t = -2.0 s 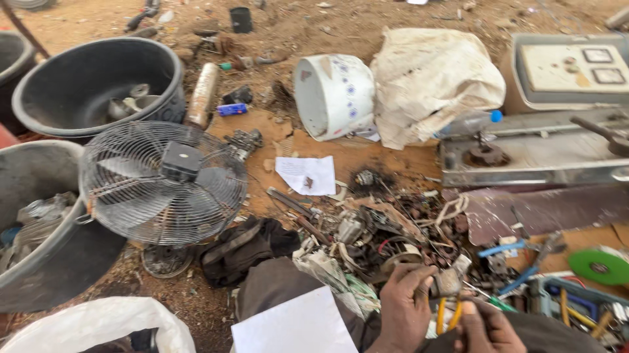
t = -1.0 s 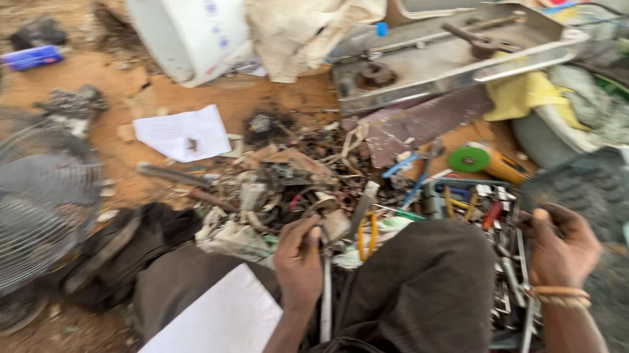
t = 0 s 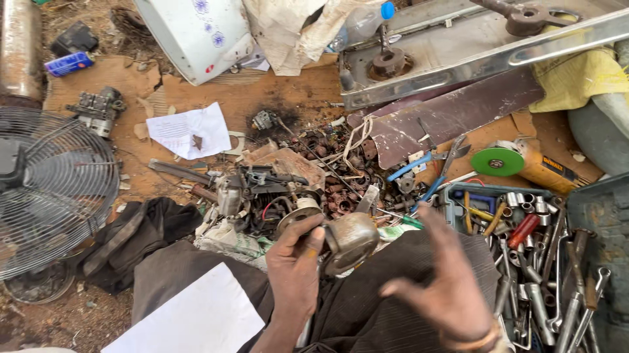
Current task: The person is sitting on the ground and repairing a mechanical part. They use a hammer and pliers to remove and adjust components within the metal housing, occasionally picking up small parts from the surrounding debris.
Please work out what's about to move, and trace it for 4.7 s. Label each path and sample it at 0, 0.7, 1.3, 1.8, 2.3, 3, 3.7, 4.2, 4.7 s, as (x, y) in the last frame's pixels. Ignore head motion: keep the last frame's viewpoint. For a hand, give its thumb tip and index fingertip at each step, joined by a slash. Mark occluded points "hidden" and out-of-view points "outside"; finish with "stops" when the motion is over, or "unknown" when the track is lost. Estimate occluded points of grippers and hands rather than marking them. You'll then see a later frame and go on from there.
small round metal housing: (351, 240) (348, 219) outside hidden hidden hidden hidden hidden hidden
left hand: (321, 233)/(321, 220) (155, 274)/(152, 257) (54, 311)/(61, 291) (205, 175)/(205, 162) (247, 181)/(245, 160) (235, 177)/(231, 177) (228, 179)/(230, 165) (224, 179)/(228, 163) (222, 180)/(225, 164)
right hand: (388, 282)/(423, 207) (388, 225)/(389, 190) (239, 234)/(247, 218) (375, 266)/(374, 257) (306, 239)/(327, 211) (298, 214)/(310, 196) (269, 211)/(255, 155) (281, 198)/(252, 163) (285, 227)/(289, 189)

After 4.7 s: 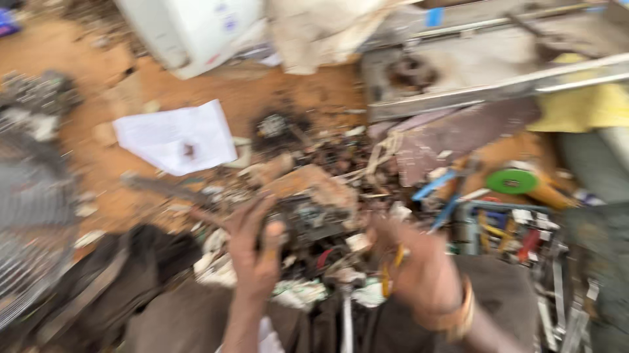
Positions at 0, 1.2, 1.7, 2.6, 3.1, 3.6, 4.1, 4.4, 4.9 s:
small finned engine with flywheel: (314, 226) (311, 229) (317, 243) (328, 241) (327, 239) (315, 231) (314, 239) (318, 241) (312, 240)
thin L-shaped hex key: hidden (481, 202) (324, 215) (328, 212) (339, 213) (316, 220) (296, 215) (295, 213) (288, 212)
left hand: (277, 224)/(271, 199) (256, 225)/(256, 205) (287, 223)/(314, 219) (322, 233)/(318, 224) (324, 233)/(319, 225) (315, 234)/(309, 220) (301, 230)/(292, 226) (302, 230)/(293, 227) (296, 230)/(286, 225)
right hand: (355, 279)/(353, 232) (482, 204)/(486, 201) (342, 210)/(340, 198) (335, 217)/(333, 199) (374, 212)/(375, 209) (411, 197)/(403, 161) outside/(586, 349) (557, 322)/(576, 314) (530, 304)/(547, 296)

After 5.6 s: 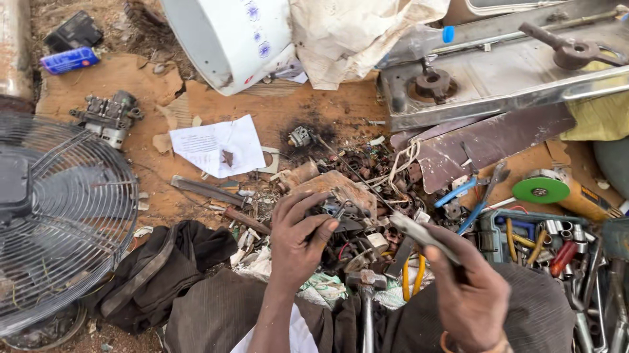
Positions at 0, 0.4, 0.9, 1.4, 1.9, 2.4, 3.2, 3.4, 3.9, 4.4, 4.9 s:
thin L-shaped hex key: (342, 209) (342, 206) (346, 205) (347, 205) (346, 206) (341, 208) (348, 205) (354, 204) (359, 203) (357, 204) (354, 206)
steel tubular socket wrench: (421, 235) (398, 224) (423, 210) (387, 196) (387, 218) (372, 206) (376, 194) (394, 202) (375, 180) (382, 195) (392, 214)
left hand: (338, 223)/(331, 217) (340, 222)/(335, 217) (340, 221)/(336, 217) (340, 222)/(336, 217) (341, 222)/(337, 218) (342, 220)/(337, 216) (338, 219)/(332, 214) (342, 222)/(340, 211) (348, 224)/(345, 214) (349, 230)/(342, 212) (347, 224)/(345, 218)
right hand: (437, 255)/(444, 233) (403, 237)/(409, 212) (437, 216)/(435, 194) (404, 204)/(398, 189) (387, 227)/(394, 204) (345, 214)/(367, 201) (371, 199)/(372, 190) (395, 168)/(384, 179) (338, 154)/(348, 165) (288, 215)/(282, 202) (393, 226)/(392, 197)

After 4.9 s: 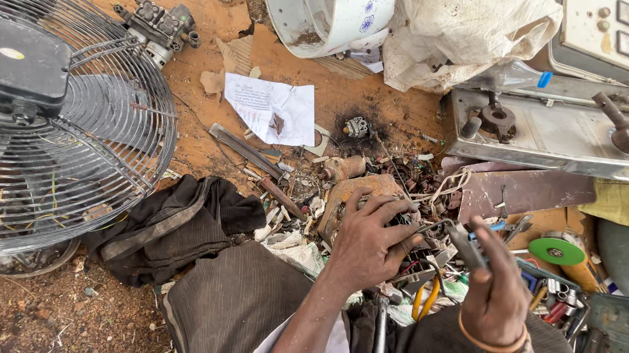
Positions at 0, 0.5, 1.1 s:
steel tubular socket wrench: (468, 247) (411, 176) (464, 240)
right hand: (475, 262)/(479, 232) (392, 185)/(398, 182) (475, 243)/(467, 225)

